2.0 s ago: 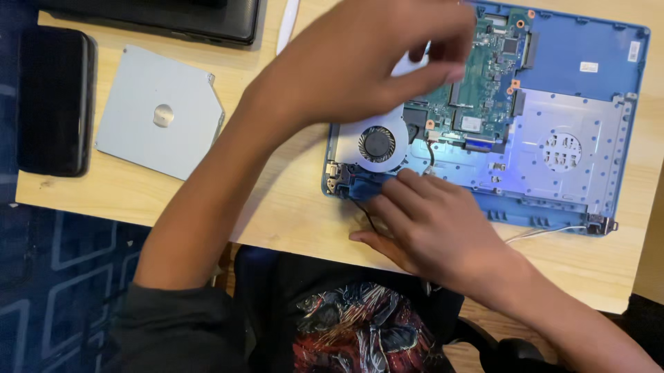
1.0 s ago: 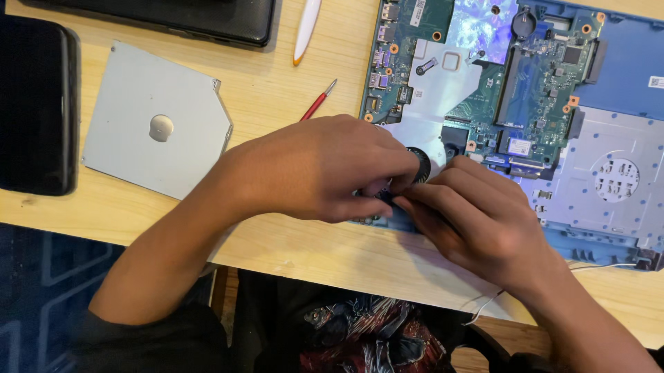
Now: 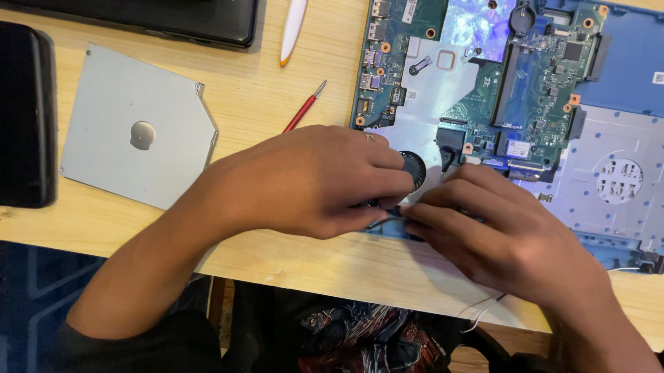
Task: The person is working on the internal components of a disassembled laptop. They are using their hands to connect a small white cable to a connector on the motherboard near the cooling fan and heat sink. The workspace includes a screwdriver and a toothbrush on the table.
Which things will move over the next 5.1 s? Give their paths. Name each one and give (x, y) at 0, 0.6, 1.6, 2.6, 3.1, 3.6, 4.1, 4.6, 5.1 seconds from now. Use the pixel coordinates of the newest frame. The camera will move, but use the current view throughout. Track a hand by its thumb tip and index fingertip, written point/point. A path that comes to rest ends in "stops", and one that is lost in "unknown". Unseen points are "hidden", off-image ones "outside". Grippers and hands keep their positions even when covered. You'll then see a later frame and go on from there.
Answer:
short black cable with white connector: hidden hidden (467, 195) (443, 208) (449, 204) (437, 202) (437, 204) (441, 207) (437, 203)
left hand: (382, 214)/(375, 204) (389, 211)/(392, 198) (398, 180)/(391, 213) (407, 196)/(392, 220) (398, 185)/(390, 220) (357, 202)/(342, 211) (370, 199)/(373, 206) (392, 208)/(373, 207) (383, 200)/(368, 211)
right hand: (416, 228)/(412, 208) (430, 215)/(420, 208) (460, 255)/(461, 233) (477, 213)/(456, 215) (464, 229)/(453, 215) (460, 227)/(447, 208) (441, 237)/(425, 206) (440, 238)/(429, 206) (451, 217)/(453, 205)

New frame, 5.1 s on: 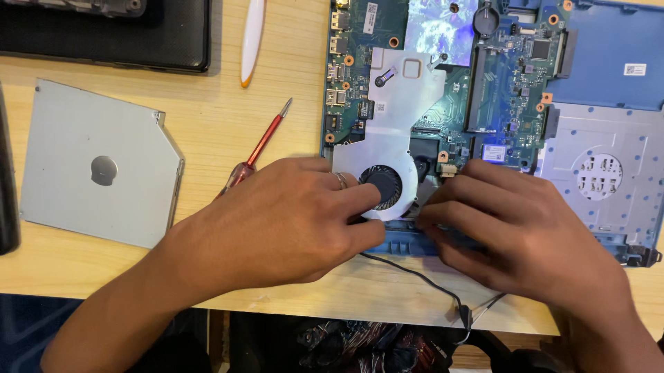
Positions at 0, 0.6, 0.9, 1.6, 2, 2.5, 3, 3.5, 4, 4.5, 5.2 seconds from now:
left hand: (357, 219)/(342, 233) (385, 239)/(382, 232) (390, 233)/(378, 231) (379, 221)/(372, 210) (363, 213)/(379, 212) (352, 207)/(373, 214) (353, 202)/(369, 211) (367, 212)/(369, 215) (353, 214)/(370, 226) (355, 210)/(361, 223) (356, 217)/(368, 224)
right hand: (427, 231)/(429, 219) (427, 241)/(433, 222) (428, 244)/(431, 223) (430, 241)/(419, 218) (425, 241)/(411, 224) (420, 243)/(411, 222) (436, 208)/(430, 227) (422, 209)/(437, 219) (409, 223)/(441, 235) (402, 224)/(430, 228) (412, 218)/(434, 228)

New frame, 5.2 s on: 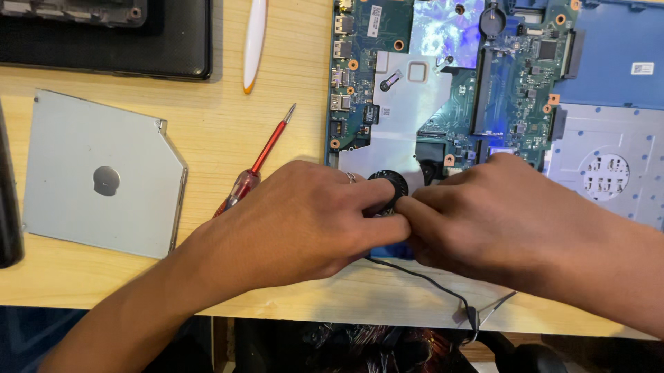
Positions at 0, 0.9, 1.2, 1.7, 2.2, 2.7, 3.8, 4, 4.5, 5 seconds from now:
long black display cable: (422, 276) (422, 276) (422, 276) (422, 276) (422, 276) (413, 276) (397, 200) (397, 208) (396, 216) (394, 214)
short black cable with white connector: hidden hidden (419, 212) (420, 212) (419, 213) (455, 197) stops
left hand: (363, 220)/(375, 228) (359, 215)/(374, 222) (366, 211)/(366, 224) (369, 225)/(372, 223) (371, 227)/(380, 220) (380, 247)/(366, 242) (367, 241)/(370, 237) (359, 225)/(359, 226) (367, 239)/(365, 222) (361, 227)/(366, 215)
right hand: (419, 220)/(441, 230) (426, 219)/(438, 219) (424, 251)/(436, 237) (410, 242)/(406, 225) (415, 245)/(411, 227) (423, 299)/(432, 290) (406, 197)/(416, 194) (403, 208)/(415, 202) (406, 228)/(414, 215) (416, 218)/(428, 208)

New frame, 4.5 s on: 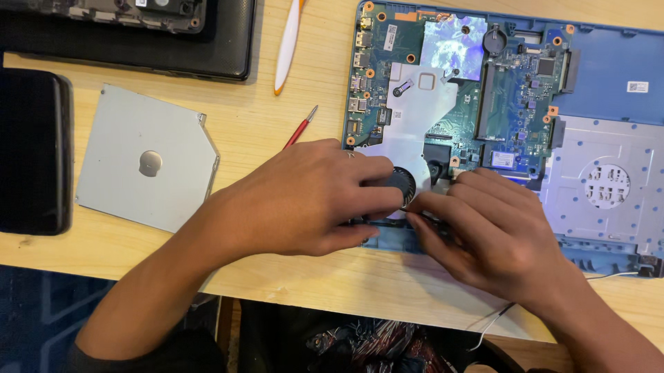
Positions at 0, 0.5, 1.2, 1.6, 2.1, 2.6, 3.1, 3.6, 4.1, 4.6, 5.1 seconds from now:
long black display cable: (405, 209) (402, 207) (411, 216) (392, 217) (391, 222) (398, 224) (396, 222) (409, 223) (411, 225) stops
left hand: (376, 226)/(375, 209) (371, 214)/(377, 203) (370, 218)/(380, 212) (383, 216)/(368, 214) (365, 239)/(365, 218) (362, 238)/(385, 215) (362, 232)/(349, 231) (364, 232)/(370, 225) (359, 226)/(354, 230) (367, 229)/(366, 227) (367, 230)/(364, 228)
right hand: (412, 215)/(420, 203) (422, 207)/(433, 198) (430, 221)/(439, 212) (409, 223)/(404, 206) (403, 220)/(413, 215) (416, 231)/(413, 221) (413, 228)/(411, 219) (423, 224)/(433, 218) (435, 232)/(438, 228) (460, 235)/(430, 226) (446, 240)/(437, 229)

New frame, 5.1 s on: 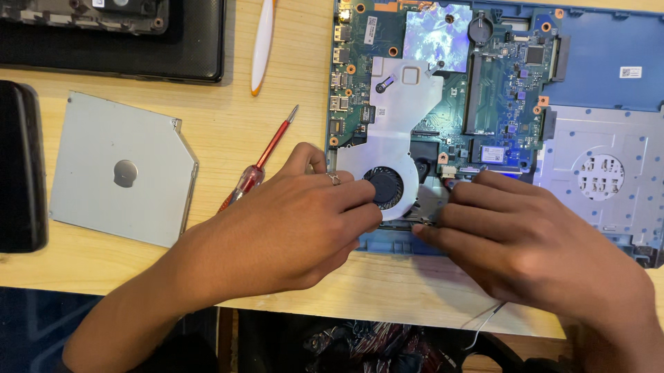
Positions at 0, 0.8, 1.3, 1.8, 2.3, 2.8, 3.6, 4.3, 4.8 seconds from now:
long black display cable: (399, 228) (415, 225) (419, 217) (421, 210) (423, 202) (423, 202) stops
left hand: (352, 235)/(349, 233) (372, 226)/(380, 231) (369, 238)/(377, 235) (372, 246)/(376, 234) (371, 243)/(372, 239) (371, 247)/(367, 243) (393, 220)/(403, 217) (425, 139)/(421, 141) (421, 136)/(422, 144)
right hand: (433, 242)/(424, 231) (432, 240)/(433, 230) (424, 211)/(424, 198) (427, 198)/(427, 178) (433, 165)/(437, 148) (431, 157)/(436, 128) (430, 150)/(433, 145) (437, 137)/(442, 141) (450, 154)/(445, 138)

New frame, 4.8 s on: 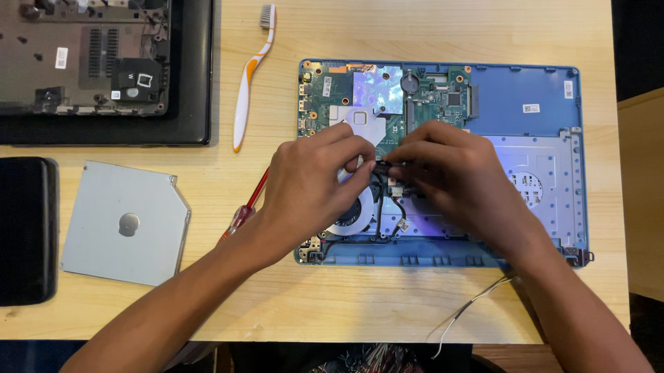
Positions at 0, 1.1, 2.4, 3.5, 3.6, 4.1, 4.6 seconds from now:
left hand: (368, 160)/(369, 165) (364, 161)/(366, 155) (312, 249)/(331, 248) (308, 243)/(323, 245) (300, 249)/(323, 250) (297, 254)/(322, 244) (300, 240)/(327, 222)
right hand: (392, 172)/(386, 160) (388, 163)/(390, 160) stops

